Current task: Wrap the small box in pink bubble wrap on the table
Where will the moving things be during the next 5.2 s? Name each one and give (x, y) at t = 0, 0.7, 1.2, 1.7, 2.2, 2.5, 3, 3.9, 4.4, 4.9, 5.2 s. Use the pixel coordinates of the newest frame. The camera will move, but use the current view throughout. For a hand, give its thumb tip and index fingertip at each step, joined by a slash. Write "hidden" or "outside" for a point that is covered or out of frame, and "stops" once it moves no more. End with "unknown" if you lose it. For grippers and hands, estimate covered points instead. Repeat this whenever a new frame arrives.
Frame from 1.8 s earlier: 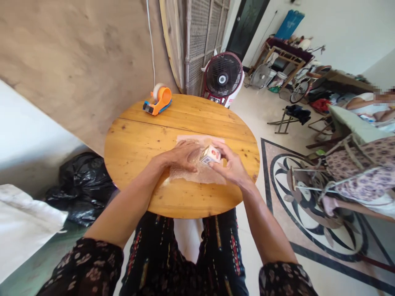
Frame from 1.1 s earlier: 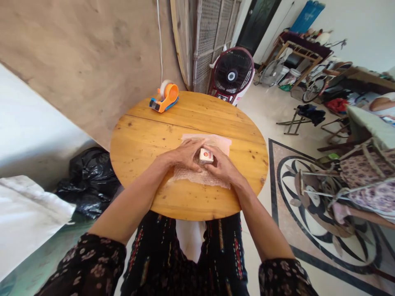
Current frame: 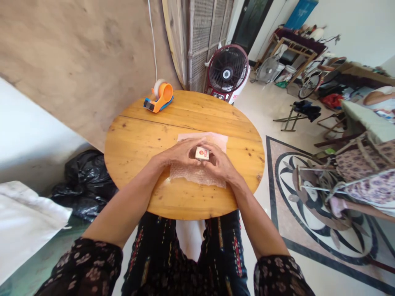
pink bubble wrap sheet: (199, 162) (199, 161) (198, 159) (195, 154) (196, 152) (199, 152) (198, 152) (197, 154) (198, 155) (199, 151) (199, 150)
left hand: (201, 164)/(207, 141) (200, 162)/(204, 138) (201, 162)/(205, 150) (199, 160)/(201, 154) (198, 145)/(204, 148) (199, 158)/(198, 152) (201, 154)/(195, 156) (193, 161)/(205, 143) (202, 152)/(204, 148) (201, 147)/(202, 147) (201, 152)/(200, 148)
right hand: (203, 163)/(200, 146) (215, 160)/(213, 153) (209, 182)/(206, 180) (210, 161)/(206, 163) (210, 151)/(208, 153) (210, 151)/(208, 152) (211, 154)/(210, 164) (206, 157)/(201, 145) (206, 166)/(204, 154) (209, 153)/(207, 154) (207, 147)/(205, 148)

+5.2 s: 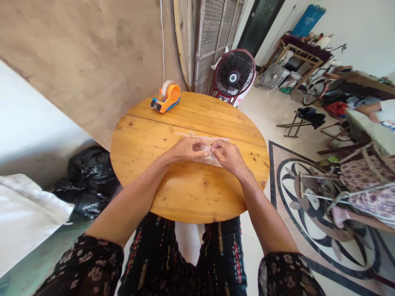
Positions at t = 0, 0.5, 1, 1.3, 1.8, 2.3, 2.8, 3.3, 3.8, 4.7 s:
left hand: (208, 154)/(206, 150) (204, 150)/(199, 152) (203, 151)/(198, 152) (201, 150)/(196, 150) (204, 150)/(205, 149) (205, 152)/(204, 152) (204, 151)/(204, 152) (204, 151)/(202, 150) (193, 152)/(186, 154) (194, 154)/(187, 152)
right hand: (213, 150)/(211, 151) (211, 150)/(211, 152) (210, 150)/(212, 151) (211, 149)/(210, 152) (211, 149)/(209, 152) (213, 149)/(210, 151) (211, 151)/(209, 150) (206, 155)/(203, 155) stops

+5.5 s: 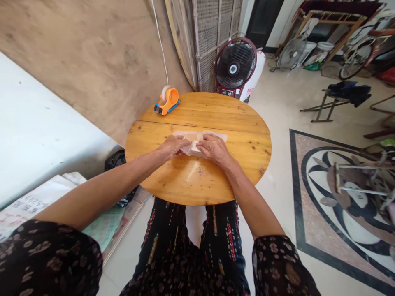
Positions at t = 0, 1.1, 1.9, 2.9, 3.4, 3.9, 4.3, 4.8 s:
pink bubble wrap sheet: (196, 142) (198, 140) (201, 139) (199, 139) (202, 138) (210, 139) (213, 141) (208, 141)
left hand: (192, 144)/(188, 143) (196, 142)/(194, 143) (195, 147)/(198, 150) stops
right hand: (199, 147)/(195, 148) (199, 147)/(196, 148) (207, 145)/(202, 142) (205, 135)/(199, 125) (203, 119)/(200, 121) unknown

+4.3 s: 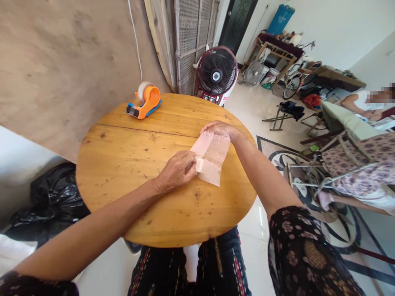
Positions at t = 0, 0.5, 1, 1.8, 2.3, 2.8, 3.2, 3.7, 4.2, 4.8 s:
small white box with red print: (199, 165) (199, 166) (199, 166) (199, 168) (202, 167) (204, 170) (204, 172) (204, 172) (205, 172) hidden
pink bubble wrap sheet: (210, 156) (206, 157) (204, 160) (203, 162) (207, 161) (209, 166) stops
left hand: (193, 166)/(196, 166) (194, 165)/(196, 167) (193, 166)/(195, 167) (192, 167)/(198, 168) (194, 169)/(198, 169) (200, 171)/(201, 171) (199, 171)/(201, 168) (200, 172)/(205, 168) stops
right hand: (205, 135)/(203, 135) (231, 143)/(229, 141) (212, 172)/(215, 171) (212, 167)/(216, 167) (212, 156)/(217, 163) (222, 162)/(221, 158) (223, 189)/(216, 188) (214, 179)/(207, 175) (221, 168)/(219, 164) (218, 174)/(225, 181)

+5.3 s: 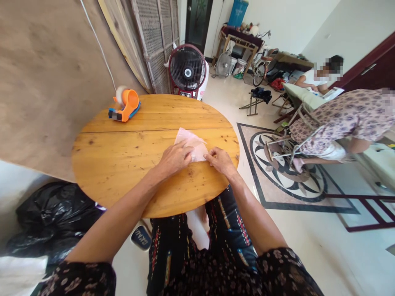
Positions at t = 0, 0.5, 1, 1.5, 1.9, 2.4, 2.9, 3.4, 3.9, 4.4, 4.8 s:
pink bubble wrap sheet: (193, 146) (192, 145) (190, 144) (187, 141) (186, 138) (187, 141) (185, 144) stops
left hand: (188, 154)/(193, 152) (188, 154)/(194, 153) (188, 155)/(194, 154) (188, 154)/(194, 145) (189, 154)/(195, 142) (186, 154)/(194, 141) (183, 163)/(181, 157) (180, 159)/(183, 160) (190, 153)/(181, 157) (188, 154)/(186, 151) (185, 155)/(187, 151)
right hand: (205, 155)/(209, 158) (202, 151)/(204, 147) (202, 150)/(202, 142) (195, 148)/(194, 138) (193, 152)/(190, 136) (197, 156)/(191, 137) (194, 161)/(188, 141) (195, 156)/(188, 140) (192, 157)/(193, 135) (195, 157)/(191, 133) (195, 139)/(190, 122)

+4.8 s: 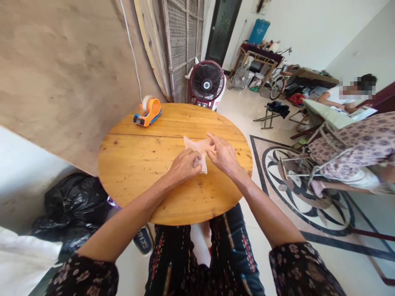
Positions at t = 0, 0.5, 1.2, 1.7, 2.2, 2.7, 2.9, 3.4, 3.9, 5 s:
right hand: (209, 150)/(206, 134) (205, 134)/(207, 136) (207, 134)/(207, 131) (207, 133)/(205, 130) (202, 139)/(199, 136) (202, 144)/(197, 146) (204, 141)/(197, 142) (204, 139)/(199, 132) (204, 141)/(204, 141) (199, 141)/(196, 139)

